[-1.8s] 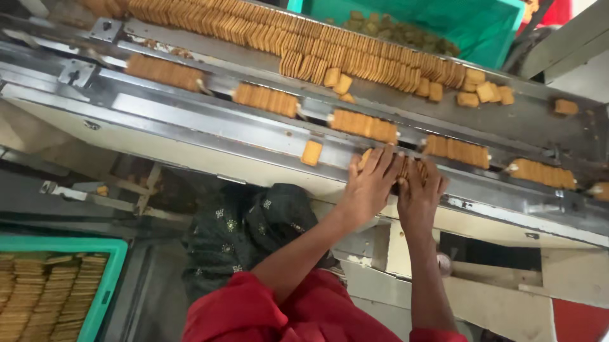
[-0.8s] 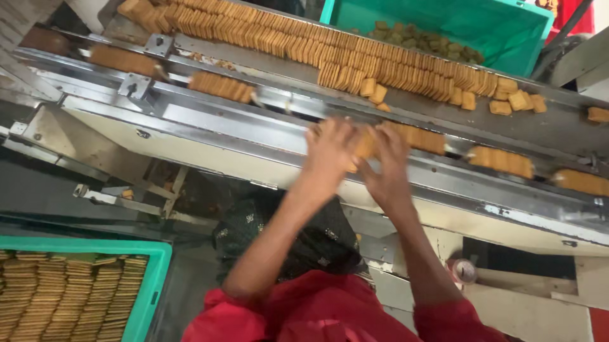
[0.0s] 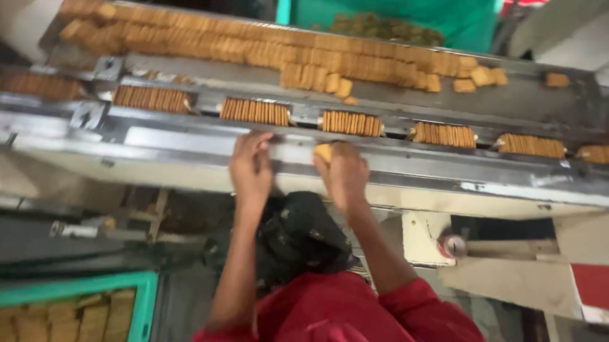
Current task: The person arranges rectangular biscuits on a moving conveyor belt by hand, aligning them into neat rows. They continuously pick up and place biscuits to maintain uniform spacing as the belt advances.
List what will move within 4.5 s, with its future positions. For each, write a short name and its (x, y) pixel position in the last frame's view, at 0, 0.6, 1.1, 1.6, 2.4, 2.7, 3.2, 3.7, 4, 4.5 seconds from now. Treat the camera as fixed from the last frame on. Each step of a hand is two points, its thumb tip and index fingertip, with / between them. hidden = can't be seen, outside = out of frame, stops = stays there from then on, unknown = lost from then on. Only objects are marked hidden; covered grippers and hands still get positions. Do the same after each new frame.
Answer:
single rectangular biscuit: (324, 152) (453, 136) hidden hidden hidden hidden hidden hidden hidden hidden
stack of rectangular biscuits: (314, 80) (314, 80) (314, 80) (310, 81) (276, 153) (279, 150) (292, 151) (292, 151) (289, 152) (287, 152)
small biscuit piece: (350, 101) (350, 101) (350, 101) (350, 101) (350, 101) (336, 99) (335, 153) hidden hidden hidden
small bunch of biscuits: (427, 82) (427, 82) (427, 82) (427, 82) (427, 82) (427, 82) (427, 82) (427, 82) (428, 83) (377, 127)
left hand: (263, 143)/(268, 134) (294, 154)/(298, 146) (275, 103)/(277, 91) (302, 89)/(296, 59) (306, 161)/(303, 141) (309, 158)/(304, 138) (320, 165)/(321, 141) (321, 160)/(321, 140) (319, 161)/(315, 139) (318, 160)/(312, 141)
right hand: (315, 159)/(331, 154) (448, 147)/(449, 146) (403, 114)/(407, 111) (312, 94)/(321, 70) (350, 114)/(353, 111) (335, 98)/(352, 99) (336, 161)/(342, 151) (390, 122)/(393, 119) (431, 83)/(438, 86) (379, 133)/(388, 123)

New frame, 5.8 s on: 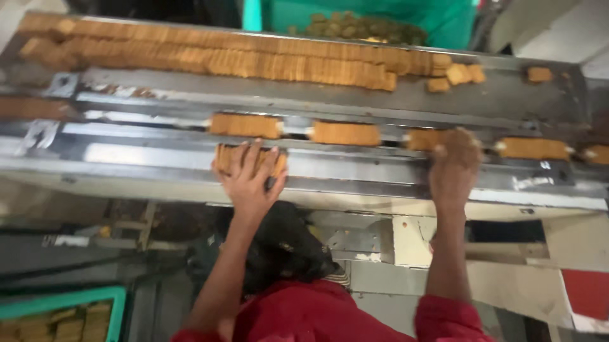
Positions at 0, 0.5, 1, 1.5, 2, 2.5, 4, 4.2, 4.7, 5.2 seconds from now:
stack of rectangular biscuits: (250, 161) (276, 165) (337, 125) (452, 139) hidden hidden hidden hidden hidden hidden
left hand: (283, 170)/(275, 150) (307, 176)/(297, 151) (340, 141)/(349, 119) (448, 161)/(443, 131) (289, 120)/(287, 106) (345, 148)/(350, 136) (213, 101)/(180, 79) (209, 98)/(186, 71) (153, 62)/(146, 50) (217, 163)/(212, 155)
right hand: (436, 150)/(446, 134) (318, 170)/(319, 152) (363, 137)/(359, 116) (456, 138)/(466, 134) (363, 141)/(364, 137) (411, 129)/(412, 125) (479, 132)/(477, 127) (408, 112)/(405, 105) (357, 99)/(375, 79) (342, 85)/(353, 60)

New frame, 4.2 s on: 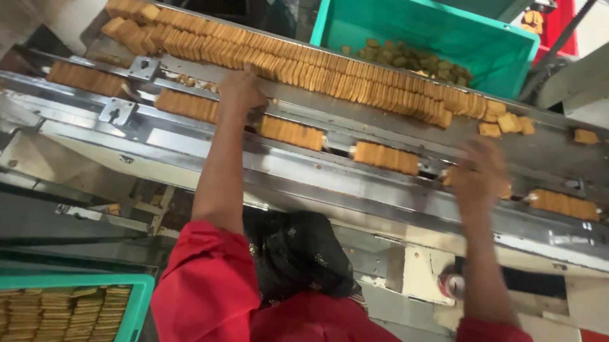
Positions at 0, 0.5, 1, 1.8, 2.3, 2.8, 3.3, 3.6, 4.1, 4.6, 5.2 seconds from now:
stack of rectangular biscuits: (422, 107) (422, 107) (417, 101) (379, 105) (380, 149) hidden hidden hidden hidden hidden hidden
stack of rectangular biscuits: hidden (355, 91) (355, 91) (355, 91) (355, 91) (355, 91) (355, 91) (355, 91) (358, 89) (405, 124) (409, 212)
left hand: (264, 103)/(247, 75) (230, 64)/(225, 52) (269, 170)/(267, 162) (257, 169)/(255, 158) (259, 169)/(258, 158) (260, 170)/(259, 160) (258, 170)/(255, 160) (260, 170)/(256, 161) (258, 173)/(254, 163) (257, 172)/(255, 161) (274, 166)/(276, 160)
right hand: (464, 154)/(462, 148) (412, 131)/(432, 115) (393, 114)/(409, 92) (358, 118)/(382, 96) (350, 153)/(381, 136) (397, 110)/(418, 97) (353, 97)/(381, 74) (402, 98)/(424, 95) (340, 98)/(353, 79) (379, 123)/(392, 112) (379, 208)/(406, 189)

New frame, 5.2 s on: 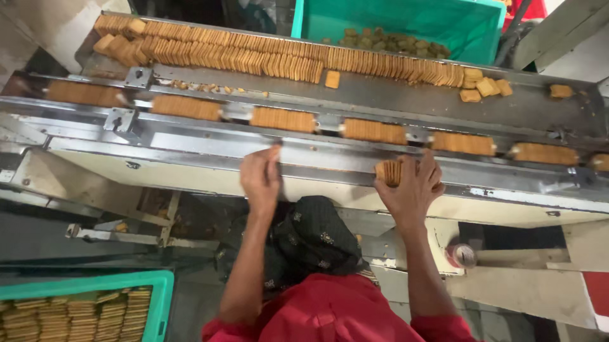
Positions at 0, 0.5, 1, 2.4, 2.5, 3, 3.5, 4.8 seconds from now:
stack of rectangular biscuits: (404, 174) (347, 156) (327, 156) (234, 151) (234, 149) (238, 149) (262, 146) (251, 155)
left hand: (275, 155)/(275, 149) (320, 176)/(311, 152) (353, 186)/(353, 154) (285, 164)/(280, 140) (286, 163)/(280, 139) (287, 163)/(275, 138) (289, 163)/(279, 140) (288, 167)/(276, 144)
right hand: (378, 182)/(400, 160) (365, 175)/(381, 152) (354, 171)/(362, 157) (351, 96)/(347, 84) (340, 87)/(339, 71) (304, 126)/(303, 100) (463, 151)/(482, 143) (364, 146)/(366, 128)

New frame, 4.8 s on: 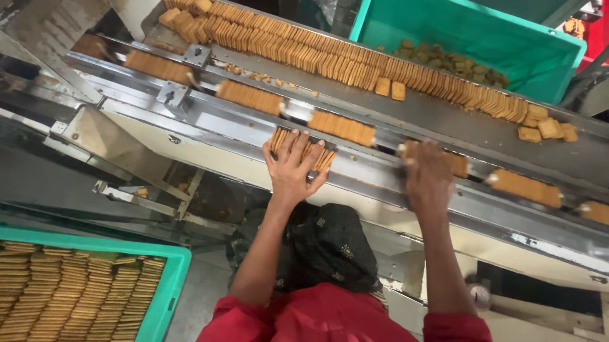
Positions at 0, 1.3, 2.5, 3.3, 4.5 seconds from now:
right hand: (410, 161)/(415, 143) (395, 169)/(400, 147) (421, 154)/(429, 139) (405, 161)/(414, 144) (426, 154)/(434, 143)

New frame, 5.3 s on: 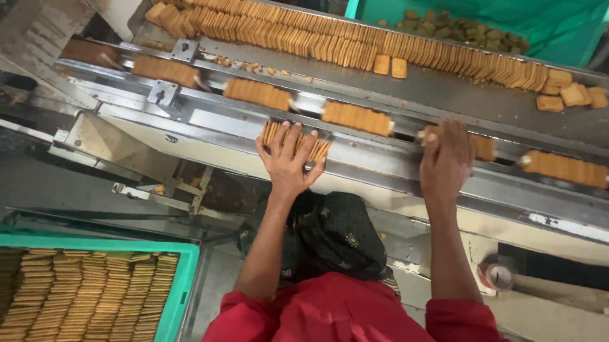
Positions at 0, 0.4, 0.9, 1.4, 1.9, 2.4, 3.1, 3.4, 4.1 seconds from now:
right hand: (428, 134)/(439, 120) (422, 137)/(428, 123) (430, 136)/(436, 122) (422, 136)/(429, 127) (419, 136)/(430, 122) (406, 143)/(415, 124) (385, 161)/(388, 133) (423, 136)/(430, 121) (391, 156)/(395, 134)

